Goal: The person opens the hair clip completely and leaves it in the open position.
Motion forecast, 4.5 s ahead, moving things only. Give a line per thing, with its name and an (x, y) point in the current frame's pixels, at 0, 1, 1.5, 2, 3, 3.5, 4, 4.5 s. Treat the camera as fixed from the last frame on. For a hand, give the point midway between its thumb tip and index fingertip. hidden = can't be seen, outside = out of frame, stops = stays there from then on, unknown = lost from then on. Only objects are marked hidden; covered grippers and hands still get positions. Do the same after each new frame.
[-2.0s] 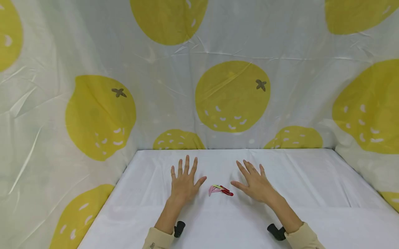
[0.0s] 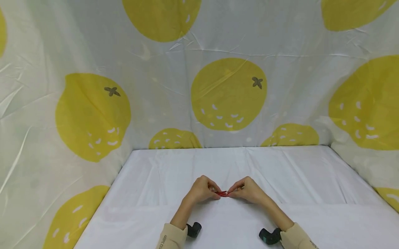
red hair clip: (223, 195) (225, 194) (223, 184) (223, 178) (220, 174) (217, 170) (216, 164) (217, 164)
left hand: (216, 196) (216, 191) (214, 184) (214, 178) (212, 175) (209, 170) (208, 165) (209, 165)
right hand: (225, 196) (223, 198) (223, 188) (223, 179) (220, 177) (218, 171) (217, 164) (218, 163)

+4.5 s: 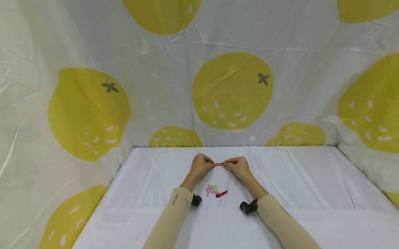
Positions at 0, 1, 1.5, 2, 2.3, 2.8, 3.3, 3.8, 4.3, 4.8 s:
red hair clip: (221, 194) (221, 194) (221, 194) (220, 195) (220, 195) (221, 193) (220, 188) (223, 185) (223, 194) (225, 186)
left hand: (210, 165) (205, 170) (207, 188) (210, 198) (210, 197) (214, 197) (217, 193) (219, 188) stops
right hand: (220, 164) (223, 169) (223, 186) (221, 194) (222, 194) (222, 192) (219, 191) (216, 193) (221, 202) (225, 188)

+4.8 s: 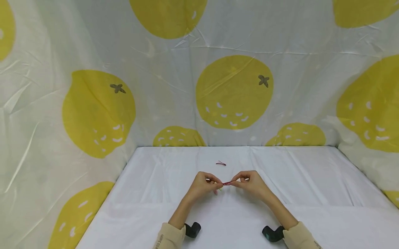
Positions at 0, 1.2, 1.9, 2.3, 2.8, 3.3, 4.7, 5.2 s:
red hair clip: (227, 183) (223, 179) (222, 179) (222, 179) (222, 176) (222, 168) stops
left hand: (218, 186) (215, 180) (214, 180) (213, 180) (214, 178) (213, 168) (206, 169) (206, 184)
right hand: (227, 185) (224, 181) (222, 181) (222, 181) (223, 178) (222, 169) (222, 167) (217, 182)

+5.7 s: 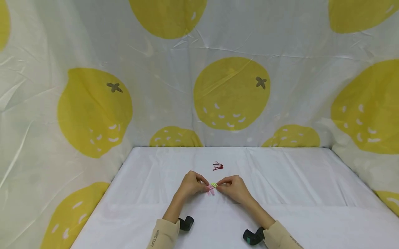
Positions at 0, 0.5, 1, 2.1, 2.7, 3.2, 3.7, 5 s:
light green hair clip: (213, 185) (214, 185) (218, 180) (217, 179) (219, 179) (217, 177) (218, 177) (218, 171)
left hand: (204, 188) (208, 184) (211, 185) (209, 180) (209, 181) (209, 178) (209, 179) (208, 173)
right hand: (212, 188) (212, 190) (213, 183) (217, 180) (217, 180) (217, 179) (219, 179) (218, 172)

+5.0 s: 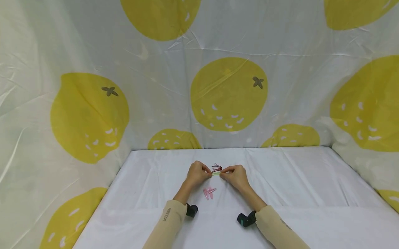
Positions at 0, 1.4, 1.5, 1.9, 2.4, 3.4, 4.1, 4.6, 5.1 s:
pink hair clip: (211, 190) (211, 196) (212, 196) (214, 194) (216, 187) (214, 190) (216, 184) (216, 183) (217, 181)
left hand: (206, 175) (205, 196) (204, 196) (205, 196) (211, 189) (206, 192) (208, 185) stops
right hand: (217, 174) (211, 197) (212, 197) (216, 197) (212, 193) (213, 188) (215, 186) (216, 185) (218, 184)

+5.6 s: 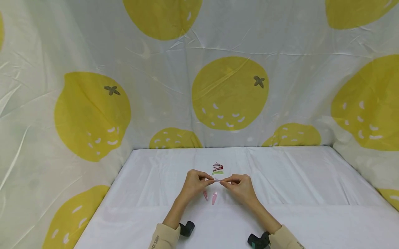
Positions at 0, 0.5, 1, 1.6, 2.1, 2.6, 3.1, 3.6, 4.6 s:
pink hair clip: (214, 199) (214, 199) (214, 199) (214, 199) (214, 199) (216, 197) (216, 192) (218, 187) (218, 184)
left hand: (210, 182) (210, 186) (209, 182) (208, 178) (207, 189) (211, 199) (207, 195) (210, 187) (210, 184)
right hand: (217, 183) (218, 185) (218, 182) (217, 176) (221, 184) (213, 198) (217, 194) (219, 189) (217, 186)

